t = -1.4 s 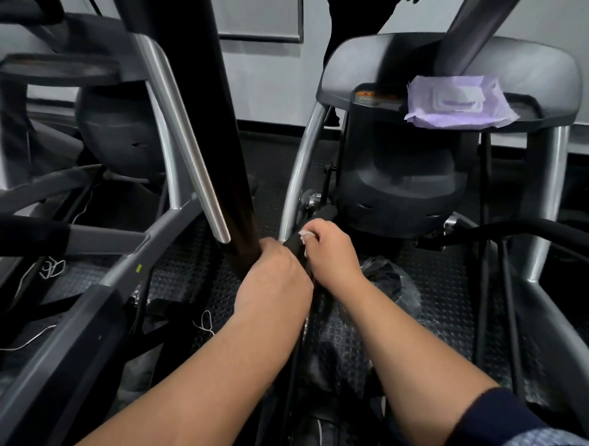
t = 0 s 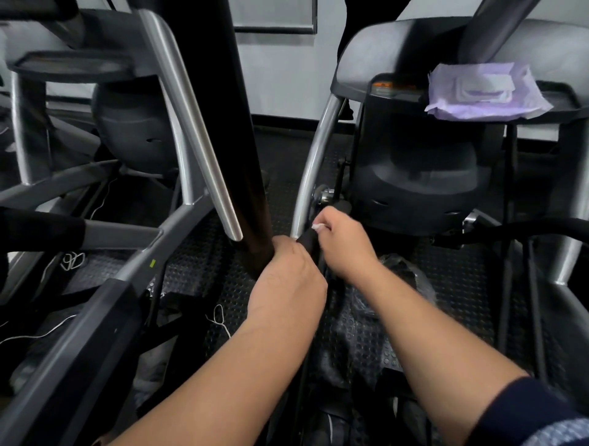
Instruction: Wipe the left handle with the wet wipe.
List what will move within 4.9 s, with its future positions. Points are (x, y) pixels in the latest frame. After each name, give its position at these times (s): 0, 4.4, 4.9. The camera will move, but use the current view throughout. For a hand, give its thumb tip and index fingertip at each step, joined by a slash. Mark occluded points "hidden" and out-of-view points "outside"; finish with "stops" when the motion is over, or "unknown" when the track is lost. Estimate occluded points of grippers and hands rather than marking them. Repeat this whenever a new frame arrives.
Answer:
left hand: (294, 275)/(284, 265) (303, 262)/(292, 263) (313, 259)/(298, 260)

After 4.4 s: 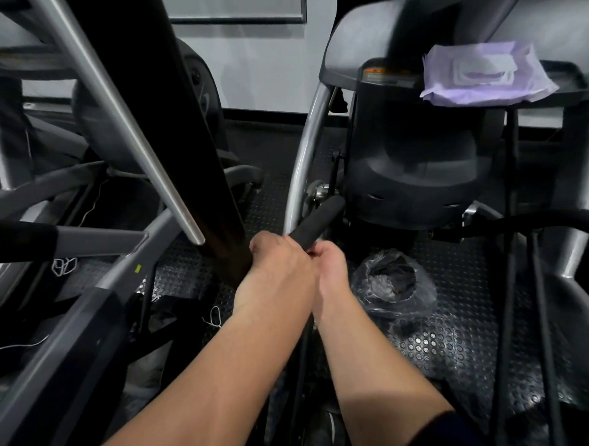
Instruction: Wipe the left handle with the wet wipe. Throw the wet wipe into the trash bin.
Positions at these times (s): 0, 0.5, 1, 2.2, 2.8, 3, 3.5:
white wet wipe: hidden hidden (320, 212) (315, 223) (354, 236) (396, 274) (404, 298)
left hand: (291, 265)/(279, 267) (301, 262)/(285, 264) (287, 260)/(276, 260) (290, 248)/(285, 243) (356, 256)/(349, 257) (393, 282)/(386, 285) (375, 295)/(373, 297)

